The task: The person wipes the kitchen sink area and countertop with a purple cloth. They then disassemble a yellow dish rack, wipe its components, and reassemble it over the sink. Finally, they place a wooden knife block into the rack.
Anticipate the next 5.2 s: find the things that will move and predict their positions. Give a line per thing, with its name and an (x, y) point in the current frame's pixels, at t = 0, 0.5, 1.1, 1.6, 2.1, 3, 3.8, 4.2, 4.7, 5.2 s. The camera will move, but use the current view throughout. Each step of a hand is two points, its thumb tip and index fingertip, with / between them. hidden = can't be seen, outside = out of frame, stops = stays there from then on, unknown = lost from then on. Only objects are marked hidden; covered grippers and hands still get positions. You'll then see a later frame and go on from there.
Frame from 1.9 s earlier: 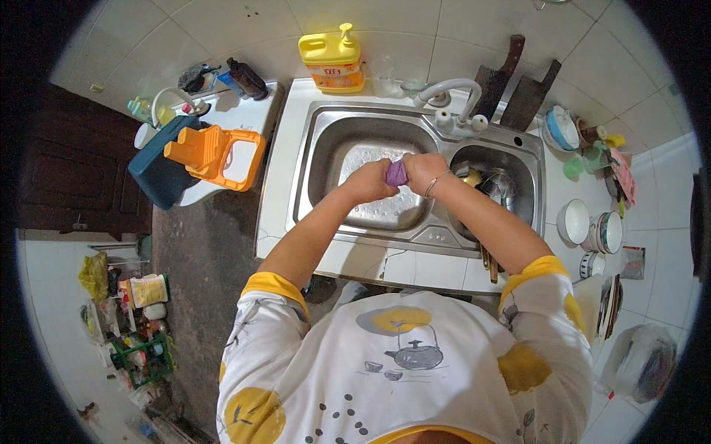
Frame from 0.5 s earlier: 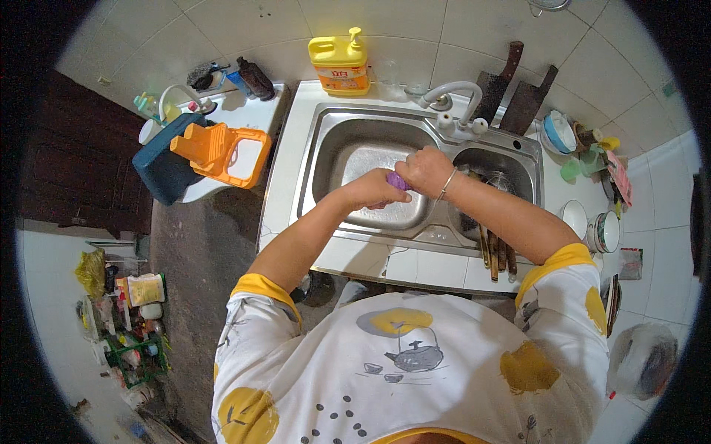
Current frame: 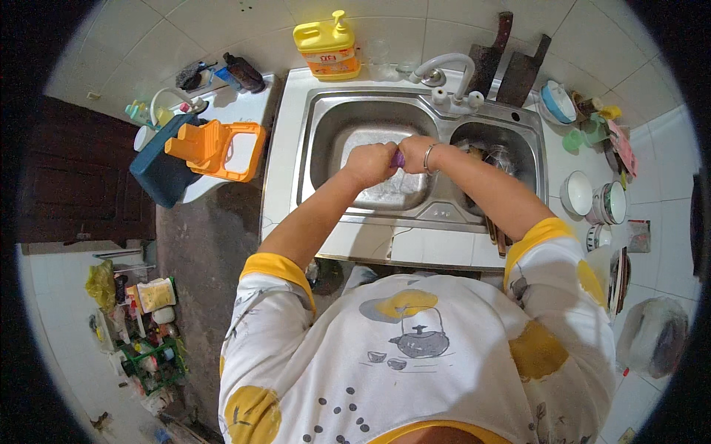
purple cloth: (398, 159) (406, 162) (346, 160) (371, 170) (366, 194) (372, 226) (296, 215) (382, 241) (431, 222) (424, 168)
left hand: (394, 169)/(390, 154) (400, 169)/(396, 156) (347, 170)/(341, 162) (341, 177)/(346, 169) (319, 180)/(324, 168) (366, 241)/(371, 219) (293, 240)/(286, 216) (369, 272)/(377, 249) (411, 242)/(426, 226) (410, 164)/(420, 162)
right hand: (407, 166)/(410, 163) (408, 183)/(412, 174) (415, 164)/(414, 158) (398, 157)/(403, 162) (438, 159)/(439, 168) (390, 240)/(400, 218) (301, 237)/(299, 216) (394, 263)/(405, 242) (448, 231)/(451, 220) (446, 164)/(446, 159)

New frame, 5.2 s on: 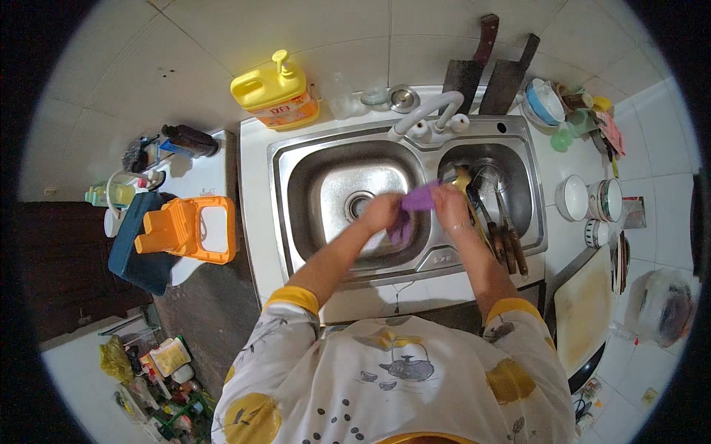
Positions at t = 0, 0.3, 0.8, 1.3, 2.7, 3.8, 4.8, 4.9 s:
purple cloth: (412, 206) (398, 154) (398, 156) (408, 162) (408, 164) (398, 155) (386, 106) (388, 102)
round glass lid: (375, 97) (375, 97) (373, 98) (346, 84) (331, 84) stops
left hand: (396, 207)/(406, 201) (388, 165)/(395, 146) (383, 114)/(383, 102) (355, 97)/(342, 89) (328, 84)/(328, 90) (382, 150)/(391, 155) (388, 122)/(389, 104) (387, 118)/(389, 98)
right hand: (434, 197)/(433, 190) (419, 178)/(418, 157) (426, 169)/(424, 158) (423, 168)/(422, 157) (424, 170)/(422, 159) (407, 159)/(407, 150) (401, 127)/(405, 122) (399, 128)/(400, 114)

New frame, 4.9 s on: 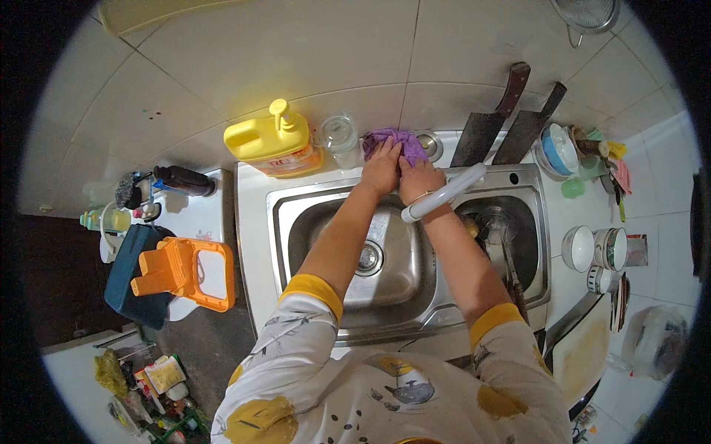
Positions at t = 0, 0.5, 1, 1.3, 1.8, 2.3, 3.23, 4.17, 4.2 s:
purple cloth: (398, 147) (391, 157) (349, 181) (321, 189) (313, 192) (315, 193) (348, 149) (300, 179) (302, 179)
round glass lid: (338, 132) (338, 132) (338, 132) (338, 132) (340, 130) (393, 126) stops
clear glass jar: (342, 143) (342, 143) (342, 143) (342, 143) (343, 140) (393, 136) stops
left hand: (396, 164)/(398, 142) (379, 183)/(382, 165) (321, 198)/(321, 189) (294, 199)/(291, 190) (292, 201)/(292, 192) (305, 200)/(294, 191) (365, 168)/(364, 150) (304, 199)/(304, 182) (306, 199)/(307, 183)
right hand: (408, 177)/(410, 160) (404, 175)/(401, 174) (379, 203)/(366, 182) (348, 193)/(353, 169) (338, 160)/(363, 131) (378, 147)/(414, 128) (392, 198)/(410, 177) (338, 167)/(342, 150) (340, 168)/(343, 152)

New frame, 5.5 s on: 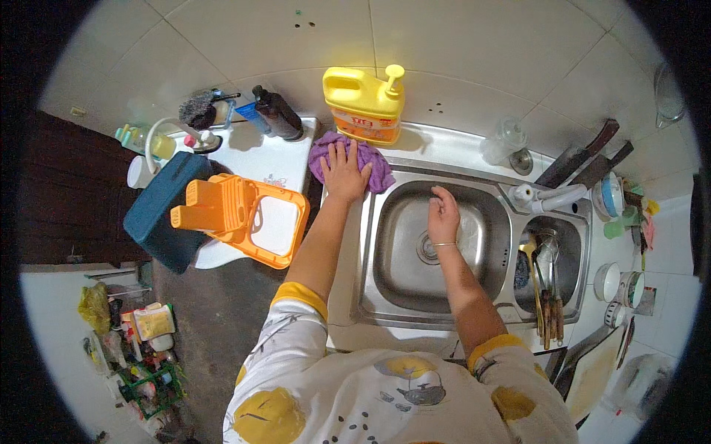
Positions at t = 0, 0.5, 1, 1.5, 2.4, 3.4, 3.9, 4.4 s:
purple cloth: (351, 162) (365, 163) (354, 217) (341, 299) (451, 324) (472, 323) (484, 310) (366, 301)
left hand: (370, 166)/(351, 141) (390, 151)/(363, 143) (350, 229)/(337, 217) (345, 316)/(330, 308) (410, 339)/(425, 312) (456, 341)/(465, 316) (468, 330)/(479, 307) (373, 333)/(356, 312)
right hand: (434, 200)/(434, 189) (437, 209)/(435, 198) (421, 210)/(418, 200) (426, 240)/(423, 231) (477, 319)/(482, 304) (482, 323)/(498, 310) (489, 309)/(503, 289) (379, 320)/(365, 301)

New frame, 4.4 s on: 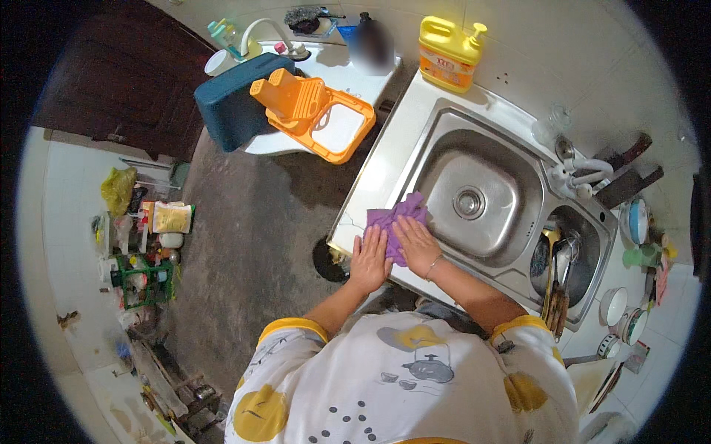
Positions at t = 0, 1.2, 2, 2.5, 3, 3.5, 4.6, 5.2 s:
purple cloth: (397, 225) (458, 282) (499, 299) (492, 307) stops
orange slotted utensil holder: (290, 98) (290, 98) (290, 98) (290, 98) (294, 97) (293, 97) (474, 186) (475, 192)
orange rack top frame: (331, 124) (331, 124) (331, 124) (331, 124) (341, 129) (353, 131) (573, 287) (565, 276)
left hand: (391, 260)/(384, 232) (437, 305)/(452, 284) (376, 232)/(366, 210) (339, 166)/(327, 153) (300, 114)/(275, 109) (297, 104)/(286, 100) (446, 189)/(471, 197) (449, 190)/(474, 203)
right hand: (401, 249)/(396, 224) (453, 303)/(463, 285) (513, 304)/(524, 294) (482, 211)/(490, 196) (369, 140)/(379, 144) (385, 151)/(384, 146) (553, 338)/(578, 331) (534, 319)/(549, 310)

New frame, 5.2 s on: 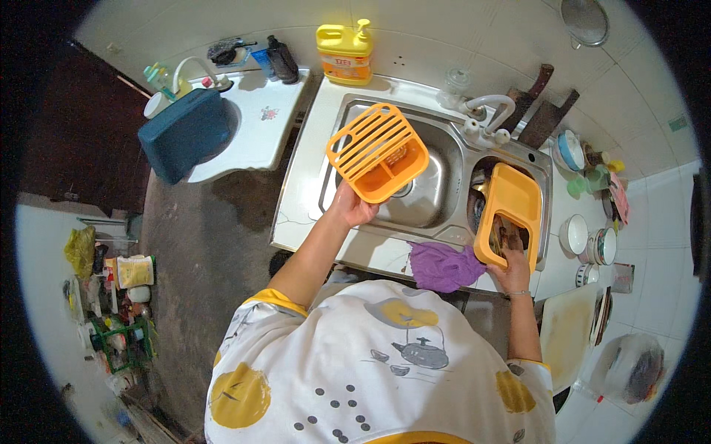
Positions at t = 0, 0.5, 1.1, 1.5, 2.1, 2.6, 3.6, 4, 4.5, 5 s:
orange slotted utensil holder: (378, 153) (403, 193) (401, 140) (381, 137) (395, 135) (459, 161) (495, 182) (486, 165) (491, 172) (487, 173)
dark blue rack body: (184, 134) (184, 134) (184, 134) (192, 140) (151, 161) (187, 162) (332, 193) stops
left hand: (360, 162)/(386, 168) (377, 172)/(390, 189) (185, 172)/(192, 173) (155, 185)/(171, 188) (124, 211)/(132, 208) (126, 165)/(133, 170) (387, 264)/(369, 260) (340, 207)/(333, 193) (349, 145)/(348, 105) (348, 138)/(343, 100)
right hand: (492, 266)/(504, 252) (441, 188)/(445, 159) (435, 139)/(430, 137) (409, 131)/(406, 136) (430, 137)/(424, 133) (495, 176)/(489, 168) (525, 203)/(517, 190) (522, 191)/(511, 177) (529, 201)/(516, 184) (529, 194)/(516, 177)

